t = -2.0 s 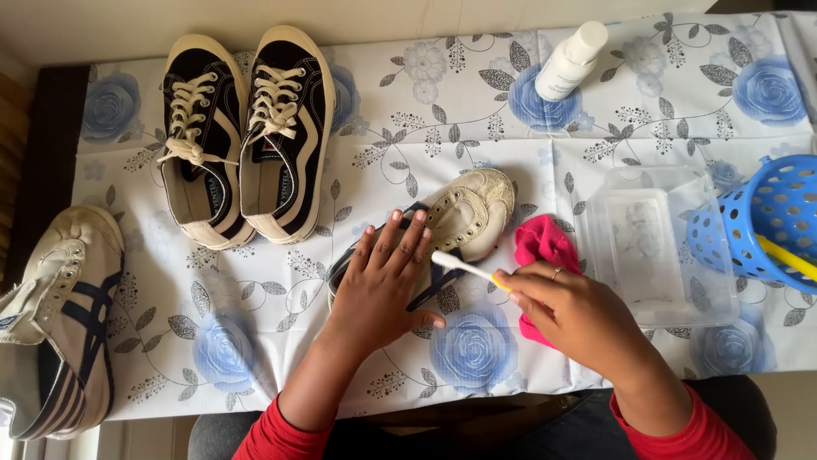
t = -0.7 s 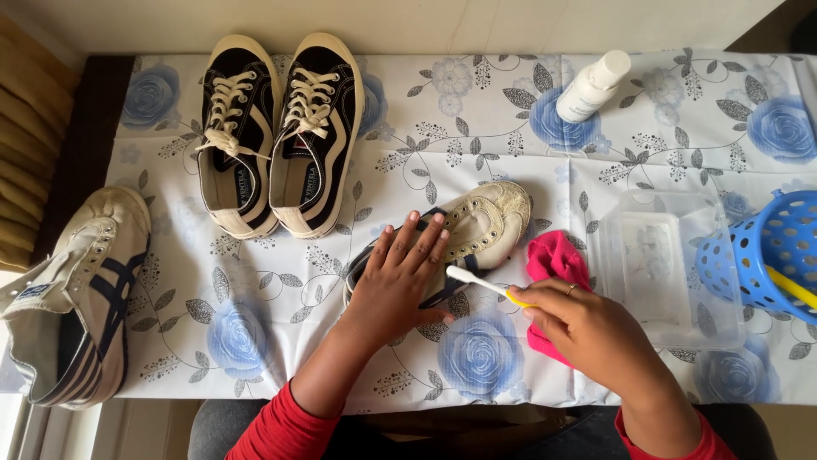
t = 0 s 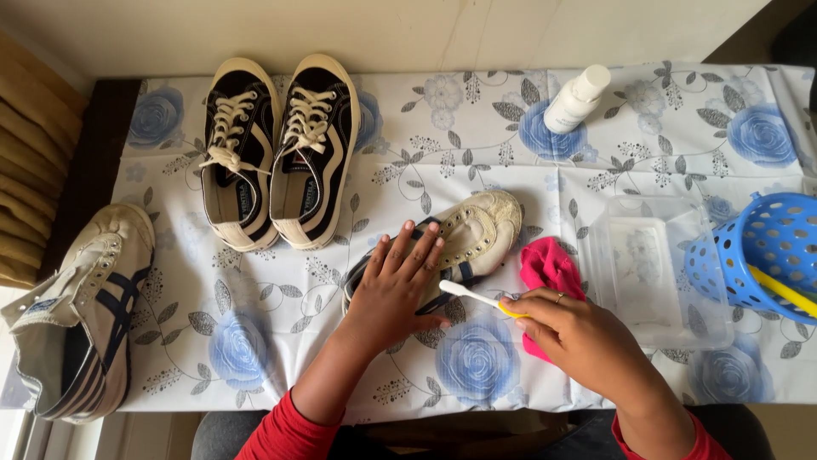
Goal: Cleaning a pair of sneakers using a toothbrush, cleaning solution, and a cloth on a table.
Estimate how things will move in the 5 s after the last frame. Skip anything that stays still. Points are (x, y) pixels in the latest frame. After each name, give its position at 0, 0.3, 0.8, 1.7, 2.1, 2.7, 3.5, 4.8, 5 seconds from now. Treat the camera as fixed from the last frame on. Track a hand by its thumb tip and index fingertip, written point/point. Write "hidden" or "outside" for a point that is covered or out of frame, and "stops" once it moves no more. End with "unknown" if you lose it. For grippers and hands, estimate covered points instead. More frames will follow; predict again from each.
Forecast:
white and yellow toothbrush: (507, 307) (509, 307) (509, 309) (489, 310) (486, 320) (486, 318) (487, 331) (497, 327) (500, 325)
left hand: (450, 327)/(441, 240) (451, 325)/(440, 240) (450, 324)/(441, 240) (452, 325)/(441, 240) (451, 327)/(440, 240) (452, 333)/(441, 241) (449, 324)/(441, 244) (428, 324)/(402, 304) (421, 307)/(400, 306)
right hand: (528, 326)/(509, 303) (528, 326)/(509, 305) (530, 329)/(511, 308) (493, 328)/(473, 284) (491, 338)/(472, 294) (490, 338)/(477, 294) (489, 348)/(475, 306) (500, 344)/(484, 302) (503, 342)/(486, 300)

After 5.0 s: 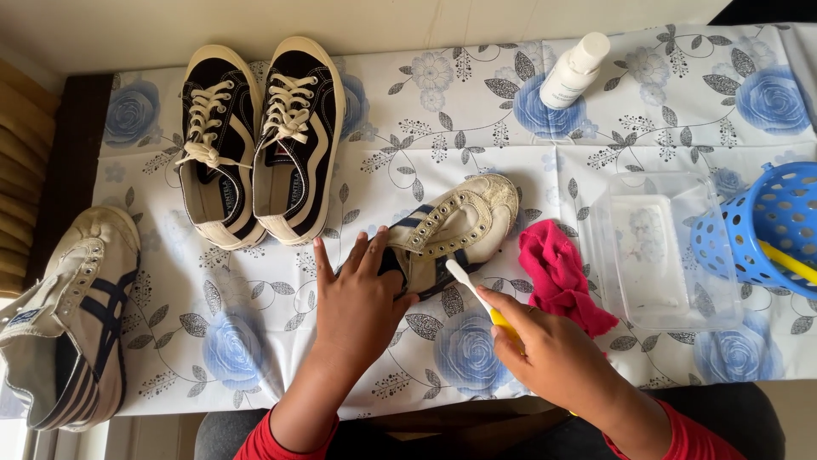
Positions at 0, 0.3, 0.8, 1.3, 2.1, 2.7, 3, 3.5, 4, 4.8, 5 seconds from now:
white and yellow toothbrush: (497, 316) (498, 313) (504, 297) (504, 296) (500, 303) (505, 300) (505, 305) (509, 305) (511, 298) (491, 286) (499, 281)
left hand: (414, 300)/(393, 300) (411, 295)/(387, 292) (449, 310)/(437, 245) (445, 312)/(432, 245) (445, 312)/(433, 243) (445, 312)/(433, 241) (444, 312)/(435, 238) (443, 313)/(434, 241) (416, 312)/(420, 259) (413, 337)/(423, 255) (409, 332)/(423, 256)
right hand: (500, 333)/(481, 291) (500, 331)/(482, 288) (507, 314)/(490, 272) (508, 313)/(487, 268) (505, 322)/(484, 277) (510, 318)/(489, 274) (512, 326)/(490, 277) (517, 326)/(496, 277) (527, 310)/(499, 273) (490, 294)/(471, 279) (504, 287)/(478, 273)

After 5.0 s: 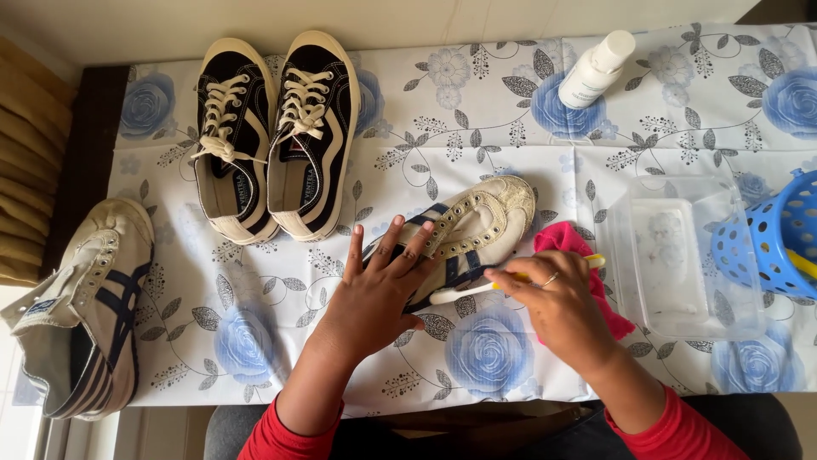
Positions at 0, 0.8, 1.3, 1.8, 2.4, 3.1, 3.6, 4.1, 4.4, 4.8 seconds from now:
white and yellow toothbrush: (513, 281) (535, 264) (523, 273) (495, 292) (479, 306) (488, 300) (499, 291) (508, 286) (496, 294) (500, 292)
right hand: (518, 287)/(492, 273) (541, 271)/(516, 261) (531, 279)/(501, 271) (502, 298)/(470, 289) (495, 309)/(455, 301) (503, 304)/(461, 295) (515, 295)/(471, 289) (520, 296)/(483, 282) (504, 302)/(471, 289) (511, 303)/(477, 287)

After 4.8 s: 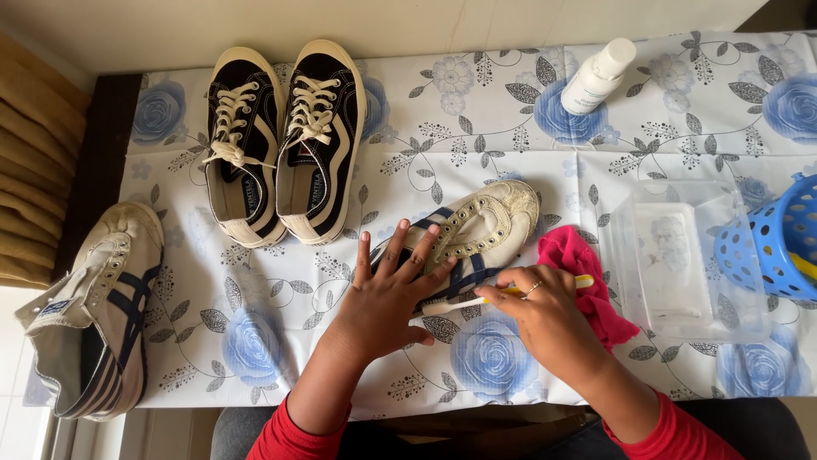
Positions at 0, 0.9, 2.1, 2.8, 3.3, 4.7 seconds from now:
white and yellow toothbrush: (506, 295) (519, 289) (537, 279) (514, 291) (492, 306) (535, 273)
right hand: (517, 306)/(483, 290) (527, 300)/(494, 285) (551, 292)/(514, 280) (525, 301)/(489, 286) (505, 311)/(459, 298) (546, 289)/(515, 265)

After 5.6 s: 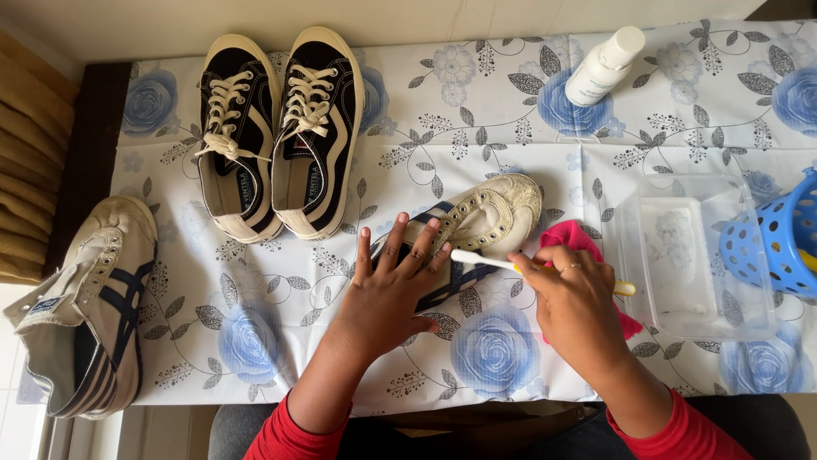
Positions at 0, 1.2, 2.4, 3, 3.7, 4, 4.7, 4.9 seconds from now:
white and yellow toothbrush: (536, 271) (540, 275) (520, 292) (509, 302) (513, 324) (525, 309) (529, 306) (533, 291)
left hand: (437, 333)/(450, 248) (437, 330)/(450, 245) (436, 331)/(451, 246) (440, 335)/(451, 245) (456, 318)/(460, 243) stops
right hand: (542, 287)/(517, 261) (556, 295)/(514, 260) (530, 305)/(490, 290) (520, 314)/(481, 299) (522, 333)/(502, 309) (538, 326)/(520, 295) (537, 327)/(529, 289) (533, 307)/(533, 280)

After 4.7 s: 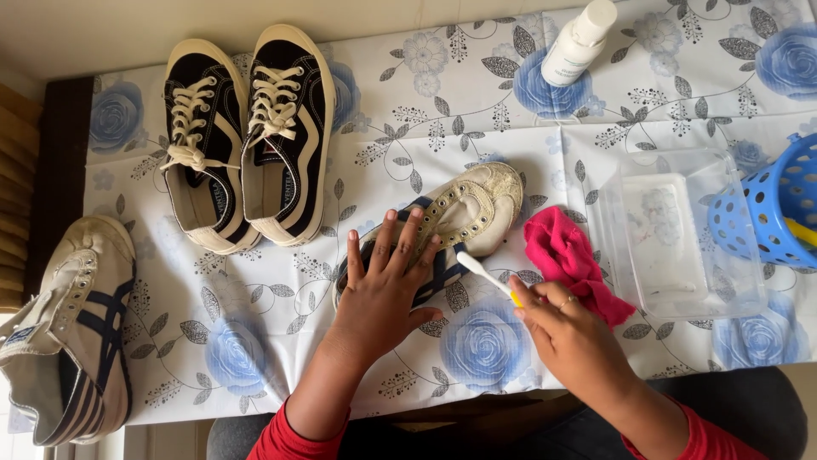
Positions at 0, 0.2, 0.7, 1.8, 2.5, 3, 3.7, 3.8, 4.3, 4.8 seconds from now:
white and yellow toothbrush: (516, 298) (517, 282) (513, 275) (506, 293) (513, 303) (500, 309) (535, 290) (535, 292) (537, 301) (535, 301)
left hand: (438, 315)/(438, 237) (439, 316)/(439, 238) (438, 318)/(437, 238) (438, 320)/(439, 239) (438, 321)/(440, 238) stops
right hand: (525, 318)/(514, 280) (518, 299)/(517, 272) (523, 289)/(514, 281) (511, 297)/(500, 296) (522, 306)/(504, 294) (507, 310)/(493, 312) (536, 295)/(527, 297) (539, 297)/(525, 299) (567, 310)/(531, 293) (558, 312)/(536, 295)

